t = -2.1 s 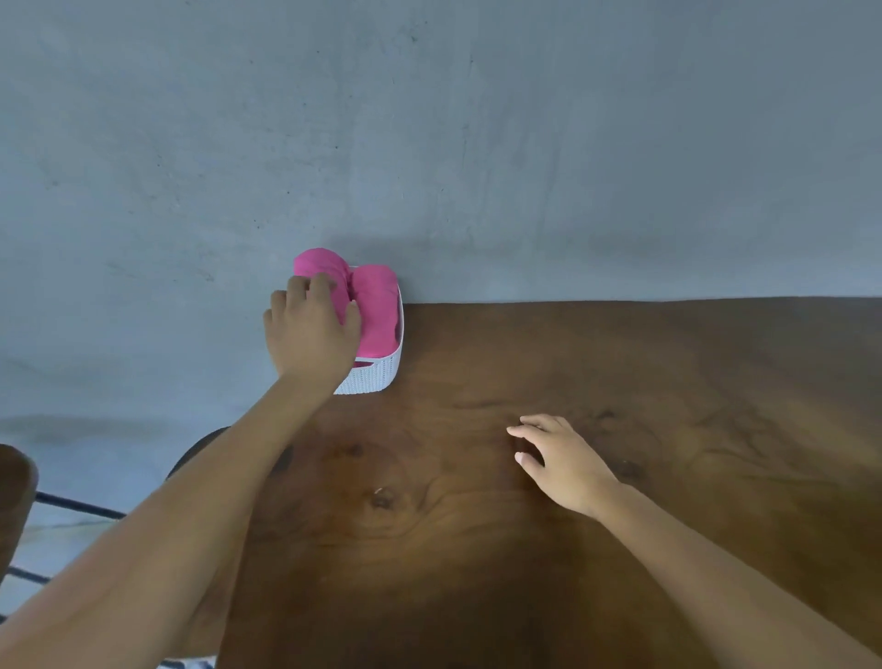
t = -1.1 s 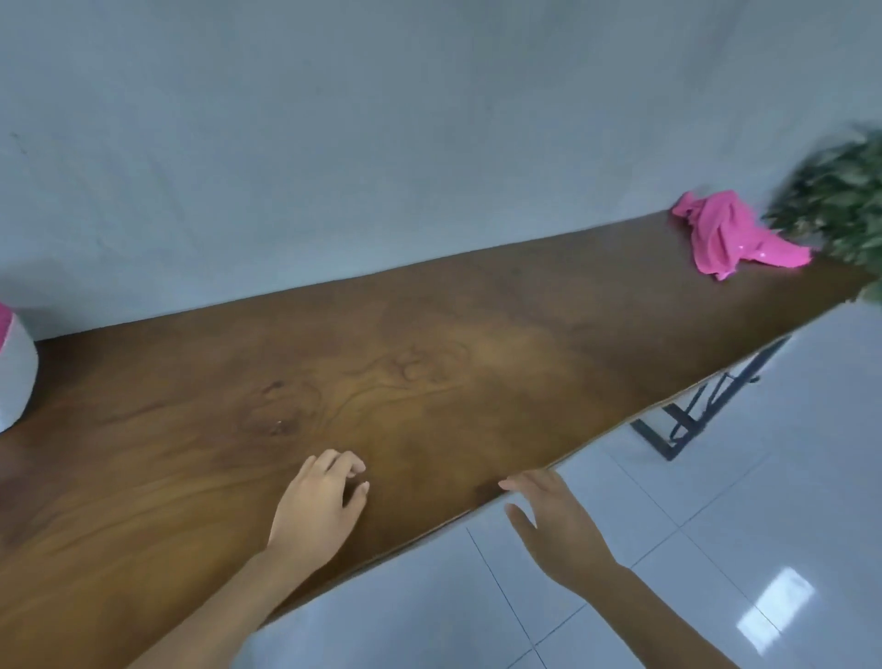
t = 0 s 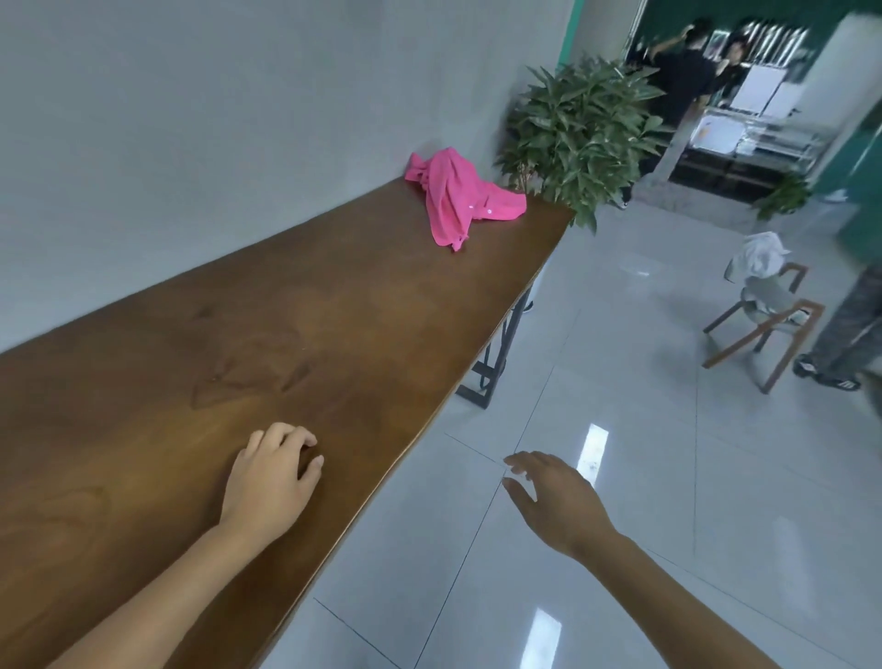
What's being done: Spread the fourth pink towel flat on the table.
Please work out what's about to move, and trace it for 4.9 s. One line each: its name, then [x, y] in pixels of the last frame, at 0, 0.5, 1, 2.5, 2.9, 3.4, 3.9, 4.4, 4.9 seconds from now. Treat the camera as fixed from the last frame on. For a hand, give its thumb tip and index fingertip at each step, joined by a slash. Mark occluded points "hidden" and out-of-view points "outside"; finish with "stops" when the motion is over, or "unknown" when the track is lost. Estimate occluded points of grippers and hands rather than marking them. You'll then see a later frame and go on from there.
pink towel with white buttons: [459, 197] [459, 197] [459, 197] [449, 210] [442, 225] [441, 226] [439, 221] [417, 244] [414, 268]
left hand: [317, 459]/[311, 448] [347, 337]/[327, 322] [351, 328]/[329, 313] [344, 326]/[330, 313] [343, 309]/[343, 305] [402, 310]/[395, 313] [370, 266]/[377, 281] [355, 301]/[339, 290] [298, 365]/[291, 381]
right hand: [507, 477]/[506, 458] [498, 384]/[498, 375] [473, 287]/[472, 280] [376, 353]/[379, 330] [379, 363]/[373, 337] [455, 315]/[447, 308] [427, 276]/[419, 257] [390, 277]/[396, 285] [364, 324]/[368, 328]

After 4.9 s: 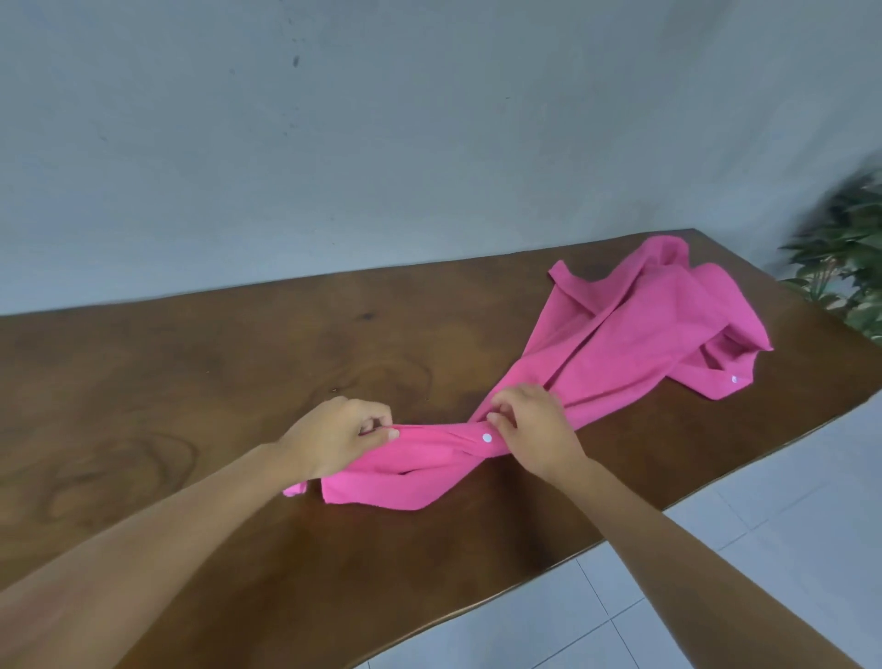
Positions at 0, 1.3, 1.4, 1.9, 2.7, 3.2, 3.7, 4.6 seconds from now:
pink towel with white buttons: [599, 352] [652, 498] [674, 555] outside hidden hidden hidden hidden
left hand: [395, 430]/[379, 445] [378, 460]/[381, 480] [372, 509]/[375, 532] outside unknown
right hand: [495, 411]/[497, 417] [514, 508]/[527, 532] [505, 557]/[523, 575] outside outside outside outside outside

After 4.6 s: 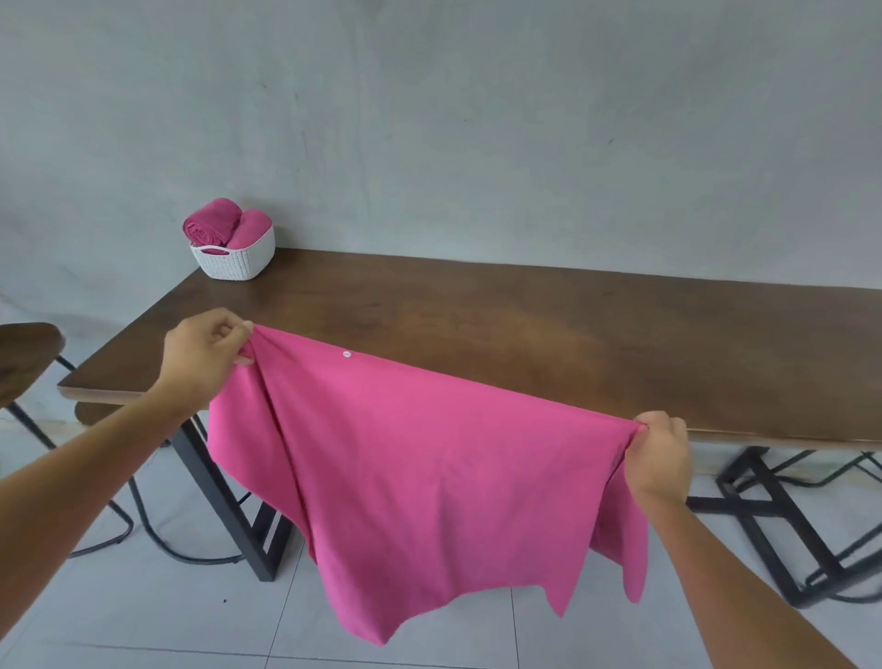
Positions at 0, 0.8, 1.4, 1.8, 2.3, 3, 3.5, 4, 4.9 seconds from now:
pink towel with white buttons: [434, 476] [494, 474] [467, 444] [443, 422] [442, 395] [450, 346] [456, 322] [458, 317] [450, 308]
left hand: [247, 325]/[249, 340] [312, 396]/[310, 413] [320, 372]/[307, 374] [333, 348]/[321, 351] [348, 315]/[335, 318] [372, 273]/[361, 277] [383, 255]/[366, 254] [386, 252]/[369, 253] [340, 259]/[329, 254]
right hand: [649, 431]/[642, 430] [666, 417]/[661, 418] [623, 371]/[629, 384] [593, 365]/[598, 375] [582, 336]/[584, 344] [570, 290]/[571, 299] [562, 267]/[565, 273] [557, 262]/[561, 267] [453, 264]/[455, 264]

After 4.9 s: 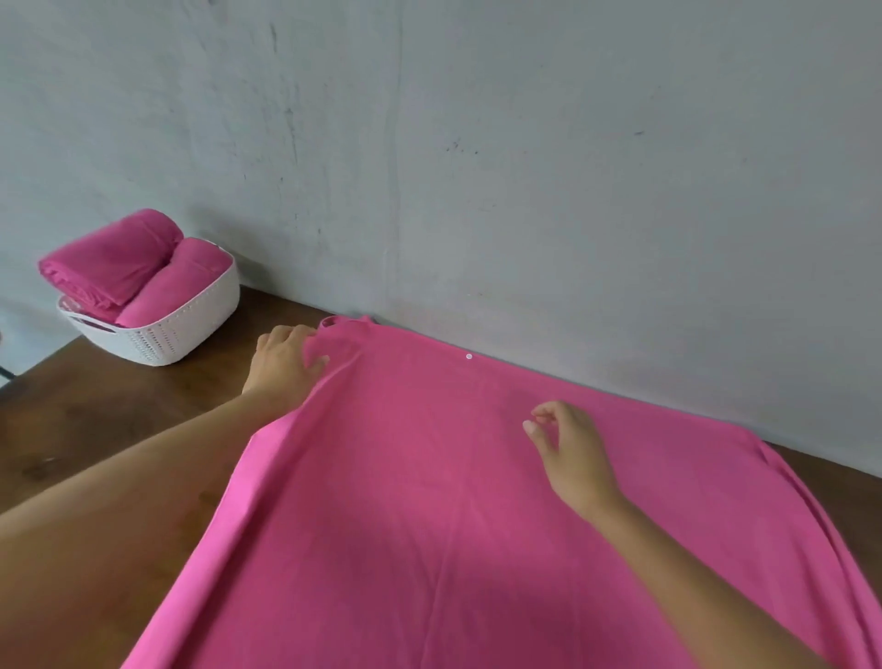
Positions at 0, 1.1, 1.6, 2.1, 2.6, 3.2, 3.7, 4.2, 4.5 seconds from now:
pink towel with white buttons: [503, 524] [475, 501] [476, 490] [477, 491] [480, 494] [501, 550] stops
left hand: [323, 359]/[311, 339] [341, 410]/[355, 386] [366, 395]/[375, 364] [347, 347]/[342, 320] [326, 336]/[317, 328] [342, 342]/[340, 317] [338, 345]/[340, 320] [357, 333]/[359, 325] [347, 352]/[355, 338]
right hand: [529, 424]/[533, 418] [387, 363]/[371, 344] [385, 329]/[382, 332] [398, 308]/[395, 306] [366, 391]/[363, 384] [373, 444]/[420, 418] [358, 486]/[414, 456] [363, 495]/[420, 460] [368, 494]/[419, 460]

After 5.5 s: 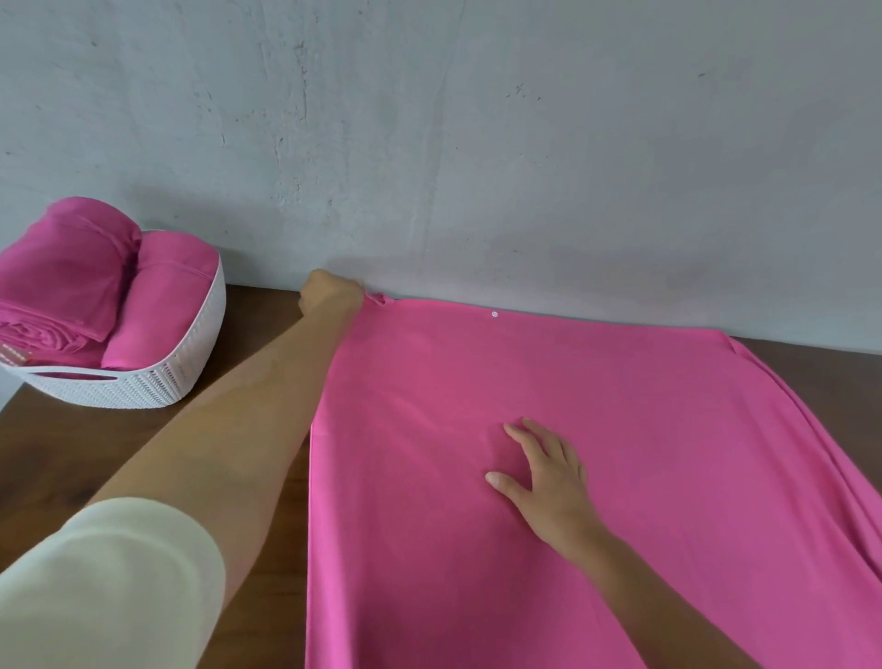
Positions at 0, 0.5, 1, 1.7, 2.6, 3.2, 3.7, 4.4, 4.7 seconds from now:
pink towel with white buttons: [579, 490] [575, 494] [574, 498] [571, 495] [573, 501] [573, 501] [631, 583] outside outside
left hand: [351, 290]/[342, 293] [351, 293]/[339, 294] [349, 293]/[348, 290] [382, 325]/[373, 314] [383, 343]/[351, 327] [437, 654]/[352, 598] outside outside/[511, 667] outside/[689, 646]
right hand: [491, 471]/[506, 421] [490, 471]/[508, 420] [490, 470]/[509, 419] [489, 472]/[507, 421] [497, 484]/[509, 437] outside/[605, 587] outside/[677, 640] outside outside

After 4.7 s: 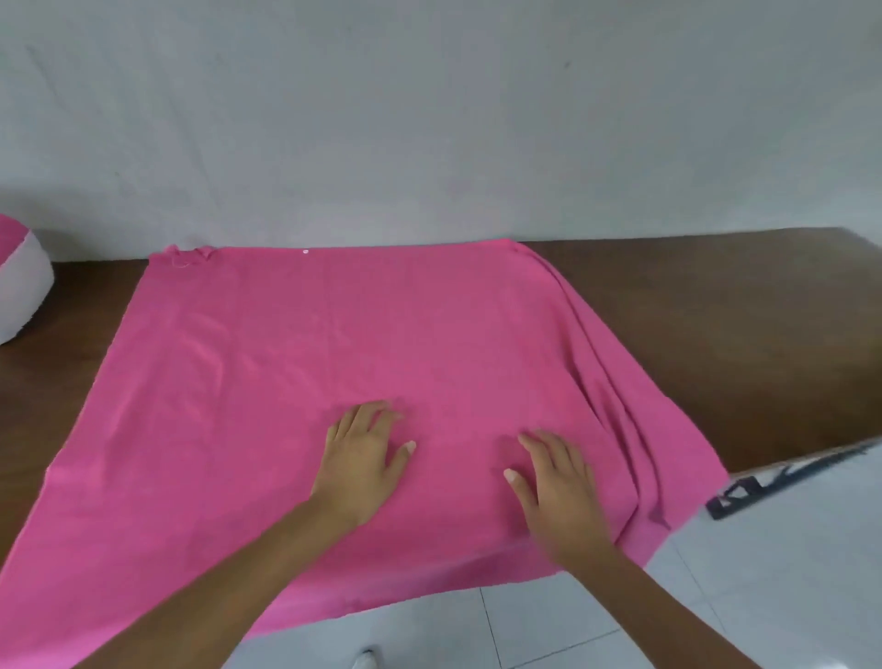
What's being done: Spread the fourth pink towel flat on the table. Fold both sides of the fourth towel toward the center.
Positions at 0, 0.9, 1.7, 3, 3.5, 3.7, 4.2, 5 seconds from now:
pink towel with white buttons: [365, 421] [365, 421] [548, 393] [567, 385] [607, 388] [603, 396] [606, 408] [644, 402]
left hand: [409, 443]/[401, 426] [614, 466]/[585, 426] [619, 464]/[590, 418] [615, 442]/[589, 425] [621, 443]/[587, 420] [621, 442]/[587, 420] [626, 442]/[590, 415] [625, 437]/[586, 410]
right hand: [511, 467]/[520, 441] [676, 457]/[707, 457] [723, 456]/[735, 469] [780, 471]/[778, 473] [837, 396]/[835, 400] [834, 377]/[834, 382] [817, 429]/[832, 405] outside/[876, 388]

